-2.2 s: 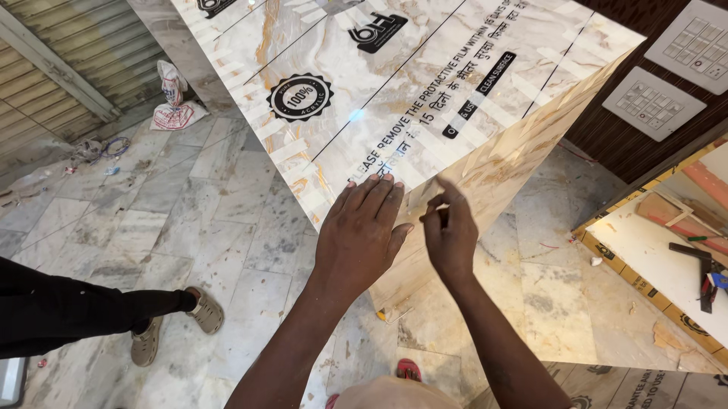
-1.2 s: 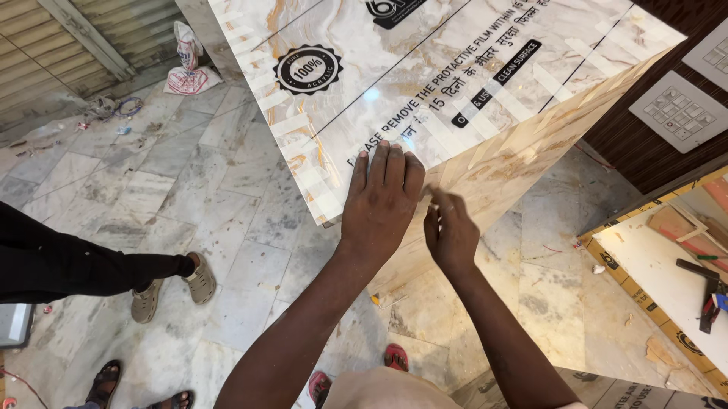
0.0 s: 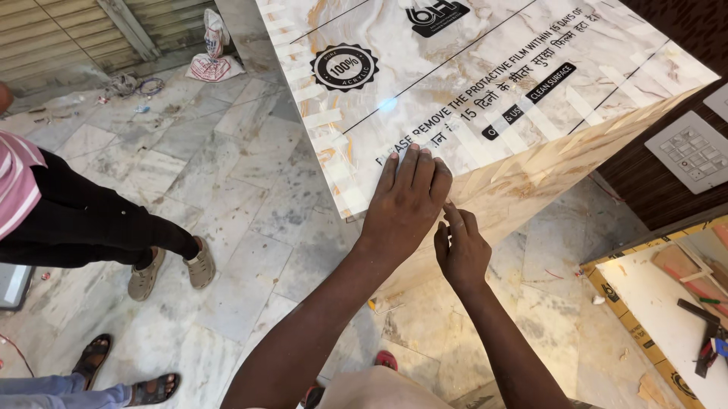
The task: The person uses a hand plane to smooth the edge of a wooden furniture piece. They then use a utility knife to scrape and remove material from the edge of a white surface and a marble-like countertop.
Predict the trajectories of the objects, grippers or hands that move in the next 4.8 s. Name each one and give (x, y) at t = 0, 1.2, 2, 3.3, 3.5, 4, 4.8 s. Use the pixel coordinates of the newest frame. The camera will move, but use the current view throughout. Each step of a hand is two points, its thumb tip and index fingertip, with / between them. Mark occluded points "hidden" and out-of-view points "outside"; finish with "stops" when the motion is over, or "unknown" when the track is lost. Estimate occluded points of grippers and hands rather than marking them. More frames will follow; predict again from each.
left hand: (433, 181)/(434, 158) (143, 398)/(142, 373) outside unknown
right hand: (442, 217)/(447, 193) outside outside unknown

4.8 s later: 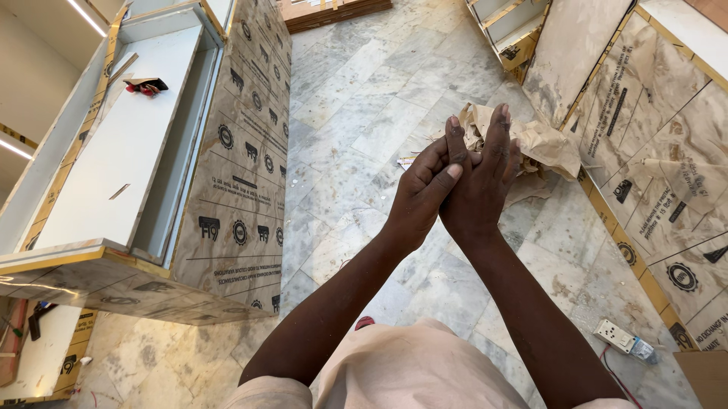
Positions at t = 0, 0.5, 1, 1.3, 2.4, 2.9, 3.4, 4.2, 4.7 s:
left hand: (454, 167)/(464, 138) (427, 146)/(446, 163) (494, 139)/(509, 147) (538, 193)/(551, 198) (580, 57)/(581, 80) outside outside (624, 9)/(646, 37) (725, 63)/outside
right hand: (443, 153)/(454, 118) (430, 170)/(437, 139) (495, 162)/(503, 128) (529, 209)/(545, 176) (569, 91)/(586, 58) (578, 2)/outside outside outside (637, 105)/(647, 105)

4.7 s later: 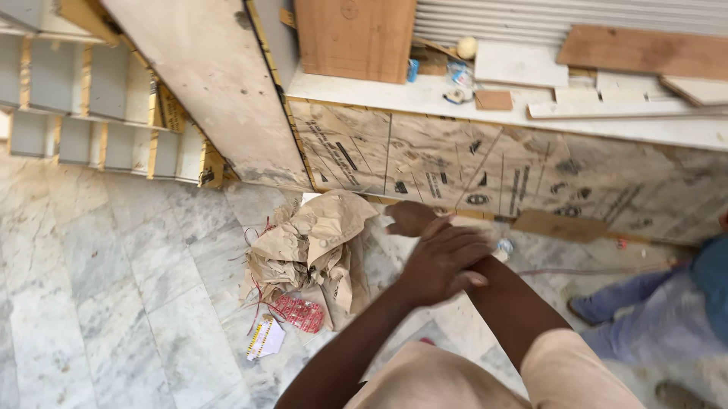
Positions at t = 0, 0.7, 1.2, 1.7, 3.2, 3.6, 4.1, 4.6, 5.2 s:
left hand: (486, 284)/(487, 247) (247, 208)/(289, 187) (347, 178)/(356, 149) (412, 157)/(414, 157) (522, 162)/(518, 174) (721, 319)/(712, 389) outside outside outside
right hand: (385, 230)/(385, 217) (251, 257)/(236, 230) (357, 157)/(331, 159) (441, 133)/(425, 138) (547, 158)/(560, 162) (670, 319)/(723, 335) outside outside outside

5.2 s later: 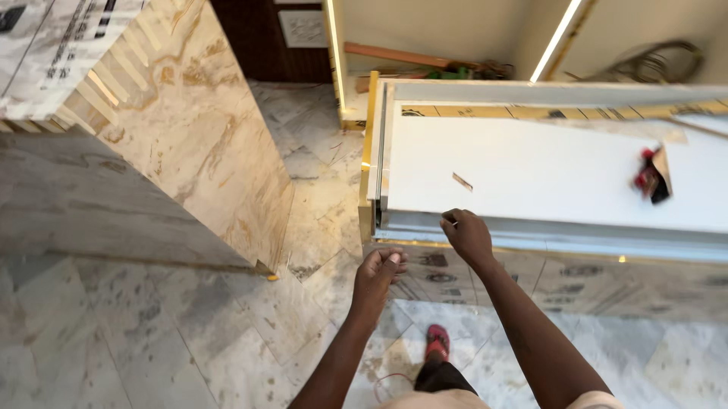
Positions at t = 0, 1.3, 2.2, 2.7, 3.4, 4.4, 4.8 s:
small metal utility knife blade: (462, 181) hidden (456, 189) (445, 170) (193, 171) (157, 144) (162, 124)
left hand: (395, 254)/(401, 251) (368, 178)/(368, 175) (367, 179)/(364, 174) (354, 172)/(350, 171) (197, 181)/(198, 177) (159, 163)/(167, 164) (173, 156)/(179, 165)
right hand: (442, 221)/(445, 218) (452, 192)/(456, 191) (454, 198)/(459, 192) (441, 156)/(445, 159) (207, 165)/(212, 164) (167, 144)/(168, 145) (172, 133)/(170, 140)

